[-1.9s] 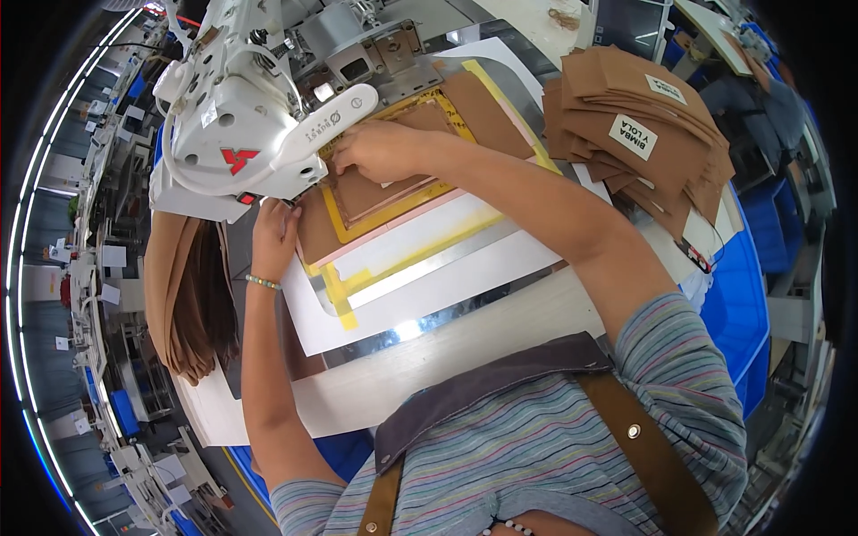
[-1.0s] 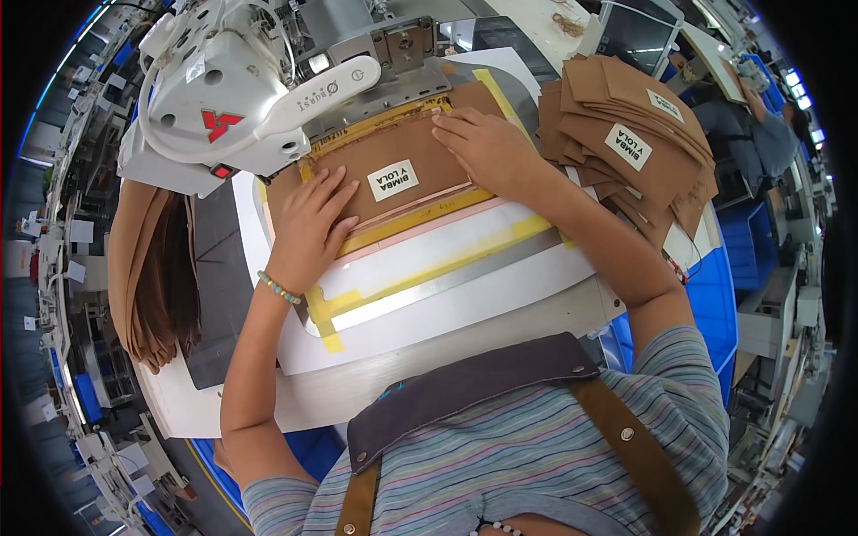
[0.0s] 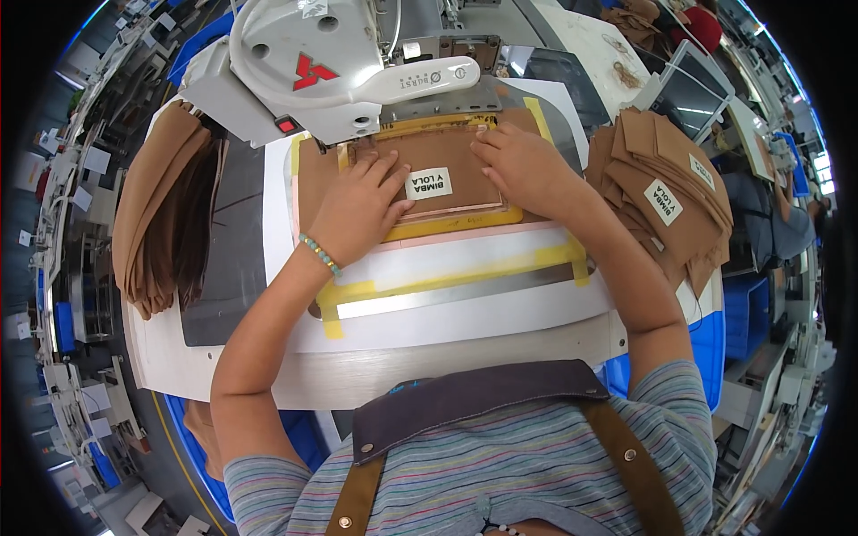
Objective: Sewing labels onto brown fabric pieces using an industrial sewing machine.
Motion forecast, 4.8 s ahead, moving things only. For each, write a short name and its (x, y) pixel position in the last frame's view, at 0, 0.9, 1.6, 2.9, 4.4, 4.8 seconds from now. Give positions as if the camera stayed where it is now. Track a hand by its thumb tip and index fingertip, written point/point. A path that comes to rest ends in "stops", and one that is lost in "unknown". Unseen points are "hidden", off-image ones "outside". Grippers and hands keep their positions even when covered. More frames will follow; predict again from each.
brown fabric panel with labeled pocket: (424, 174) (361, 185) (320, 195) (318, 188) (315, 145) (322, 148)
left hand: (403, 203)/(405, 168) (403, 200)/(403, 168) (372, 192)/(372, 164) (358, 241)/(370, 206) (260, 150)/(259, 139) (239, 179)/(228, 163)
right hand: (489, 171)/(478, 148) (430, 172)/(424, 160) (418, 197)/(406, 176) (400, 240)/(383, 228) (421, 171)/(410, 161) (440, 157)/(429, 135)

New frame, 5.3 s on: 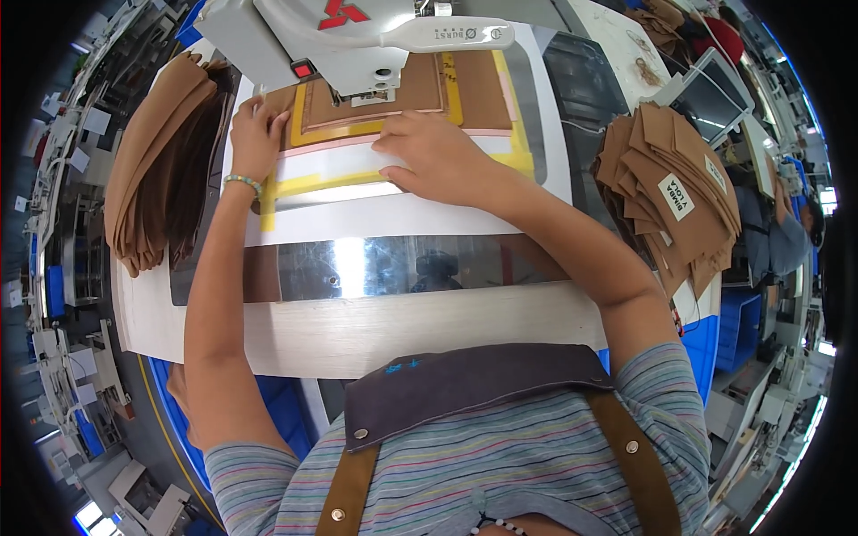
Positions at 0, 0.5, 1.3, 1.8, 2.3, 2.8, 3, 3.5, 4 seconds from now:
brown fabric panel with labeled pocket: (375, 99) (450, 88) (182, 351) (205, 395) (215, 407) (193, 408) stops
small white strip: hidden hidden (444, 125) (447, 117) (525, 112) (520, 99) (518, 94) hidden hidden
left hand: (284, 114)/(273, 114) (348, 99)/(342, 96) (173, 431)/(166, 430) (210, 421)/(190, 427) (183, 372)/(170, 365) (370, 187)/(357, 143) (395, 175)/(376, 128) (392, 166)/(370, 125) (389, 164)/(370, 121)
right hand: (389, 169)/(384, 150) (459, 157)/(463, 149) (465, 137)/(471, 136) (475, 130)/(471, 127) (534, 85)/(531, 83) (441, 96)/(442, 95) (425, 105)/(427, 102) (497, 94)/(497, 93) (514, 106)/(505, 101)

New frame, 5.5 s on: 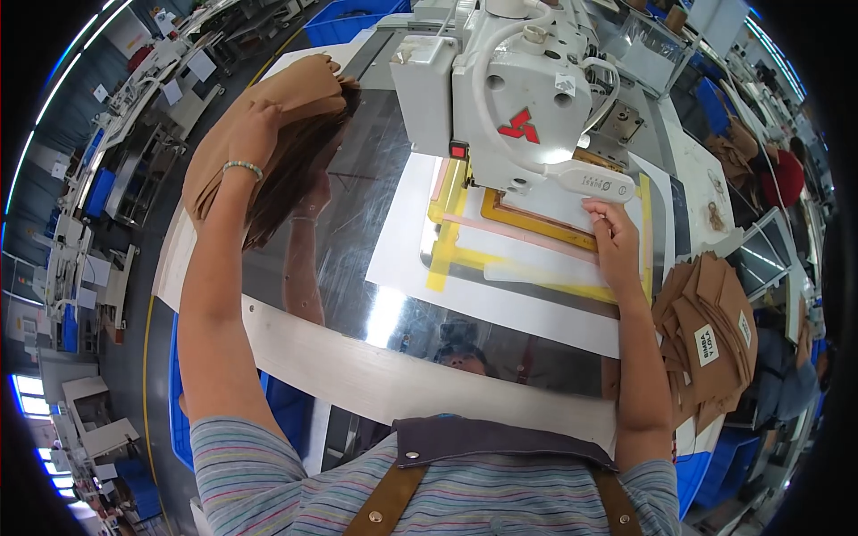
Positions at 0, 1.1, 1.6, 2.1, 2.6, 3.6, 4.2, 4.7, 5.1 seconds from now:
long brown fabric panel: (255, 127) (252, 122) (247, 127) (254, 120) (221, 21) (372, 176) (376, 190) (528, 199) (557, 201)
left hand: (281, 116)/(280, 103) (288, 102)/(285, 94) (317, 78)/(292, 76) (314, 75)/(300, 73) (204, 44)/(206, 39) (306, 228)/(307, 219) (270, 246)/(276, 236) (409, 214)/(430, 199) (436, 223)/(455, 204)
right hand: (598, 215)/(588, 208) (581, 224)/(575, 218) (580, 226)/(574, 220) (583, 229)/(577, 223) (583, 226)/(577, 217) (446, 234)/(441, 227) (470, 246)/(464, 238) (615, 273)/(616, 273) (626, 287)/(636, 271)

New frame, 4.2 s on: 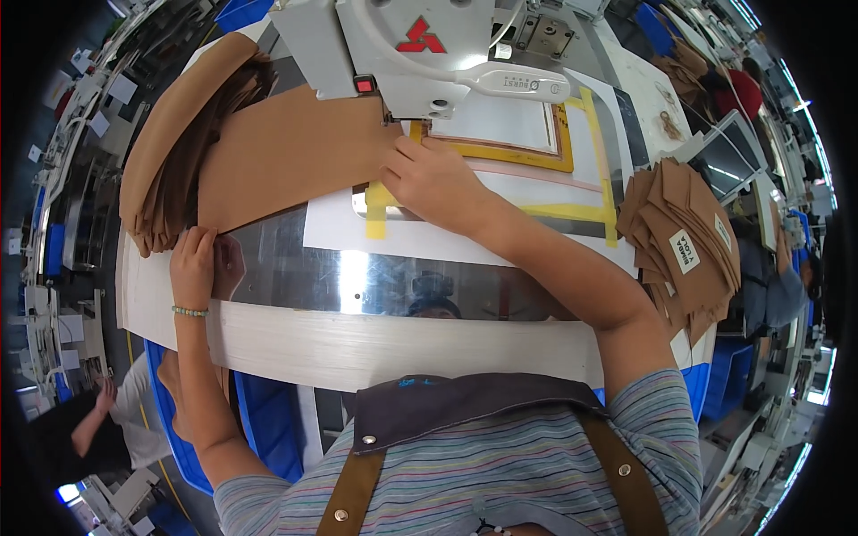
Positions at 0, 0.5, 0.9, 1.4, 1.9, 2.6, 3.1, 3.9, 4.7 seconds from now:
long brown fabric panel: (298, 154) (460, 128) (494, 126) (496, 123) (483, 125) (491, 129) (507, 128) stops
brown pocket piece with white label: hidden hidden hidden hidden hidden (707, 211) (697, 207) (485, 119) (487, 123)
left hand: (208, 242)/(211, 229) (334, 169)/(352, 149) (364, 172)/(380, 148) (371, 180)/(382, 147) (374, 190)/(378, 152) (354, 183)/(362, 152) (353, 179)/(362, 149) (399, 124)/(401, 113) (406, 123)/(427, 105)
right hand: (403, 187)/(395, 180) (568, 188)/(569, 188) (584, 201)/(591, 183) (576, 205)/(594, 178) (583, 208)/(590, 180) (577, 207)/(585, 181) (719, 222)/(721, 222) (485, 108)/(479, 108) (460, 130)/(450, 120)

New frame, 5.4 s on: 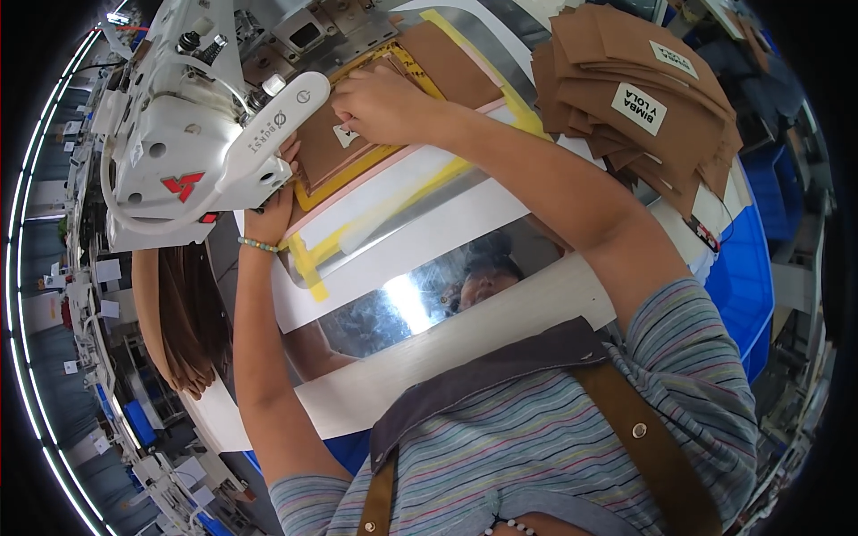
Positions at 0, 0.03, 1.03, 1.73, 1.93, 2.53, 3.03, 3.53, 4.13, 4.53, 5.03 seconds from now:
long brown fabric panel: (365, 123) (365, 123) (365, 123) (365, 123) (365, 123) (369, 136) (368, 173) (377, 184) (375, 182) (365, 187) (344, 204)
brown pocket piece with white label: (349, 131) (349, 131) (355, 123) (353, 116) (351, 115) (361, 134) (369, 163) (384, 173) (386, 172) (379, 175) (357, 190)
left hand: (289, 169)/(295, 142) (289, 170)/(296, 142) (292, 166)/(293, 139) (279, 164)/(283, 140) (277, 169)/(279, 147) (268, 196)/(266, 178) (277, 238)/(275, 217) (307, 244)/(308, 218) (344, 231)/(342, 191) (345, 230)/(340, 193) (353, 224)/(350, 188)
right hand: (348, 129)/(345, 121) (347, 128)/(345, 121) (341, 164)/(312, 181) (339, 163)/(319, 177) (336, 165)/(317, 178) (327, 150)/(307, 154) (341, 171)/(320, 178) (417, 150)/(404, 144) (450, 137)/(425, 122) (439, 138)/(422, 127) (411, 148)/(396, 140)

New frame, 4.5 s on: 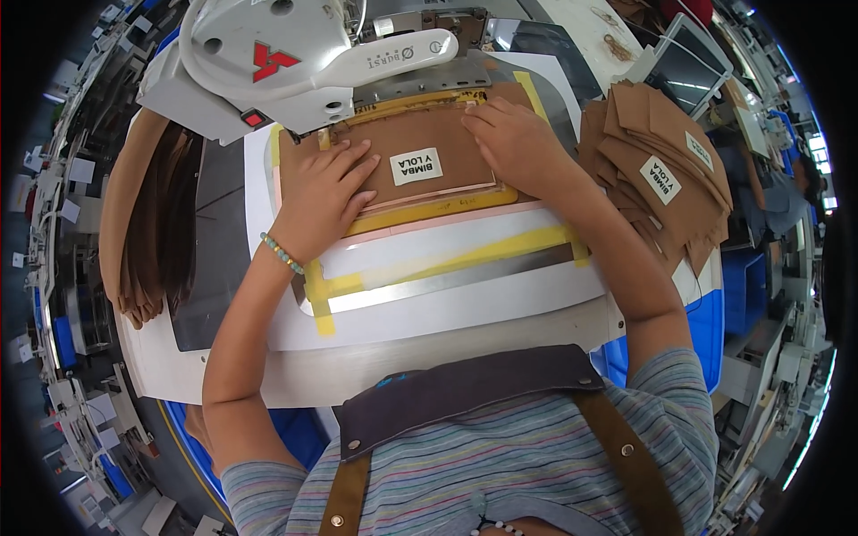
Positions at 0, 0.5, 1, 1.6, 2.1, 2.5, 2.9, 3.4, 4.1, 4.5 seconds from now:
long brown fabric panel: (413, 158) (386, 166) (346, 178) (305, 189) (293, 198) (292, 194) (290, 190) (289, 175) (288, 139) (305, 130)
brown pocket piece with white label: (413, 157) (386, 162) (349, 174) (312, 181) (302, 185) (299, 186) (299, 182) (298, 168) (294, 132) (308, 126)
left hand: (363, 195)/(374, 158) (374, 192)/(386, 157) (376, 191)/(387, 157) (354, 186)/(360, 155) (301, 212)/(310, 181) (337, 243)/(346, 200) (340, 241)/(346, 195) (342, 221)/(349, 178) (330, 165)/(338, 136) (256, 156)/(257, 139)
right hand: (483, 144)/(473, 128) (454, 143)/(443, 131) (419, 148)/(409, 137) (379, 161)/(367, 149) (406, 181)/(383, 168) (394, 228)/(359, 215) (394, 227)/(364, 215) (391, 213)/(361, 195) (396, 184)/(380, 170) (406, 169)/(390, 155)

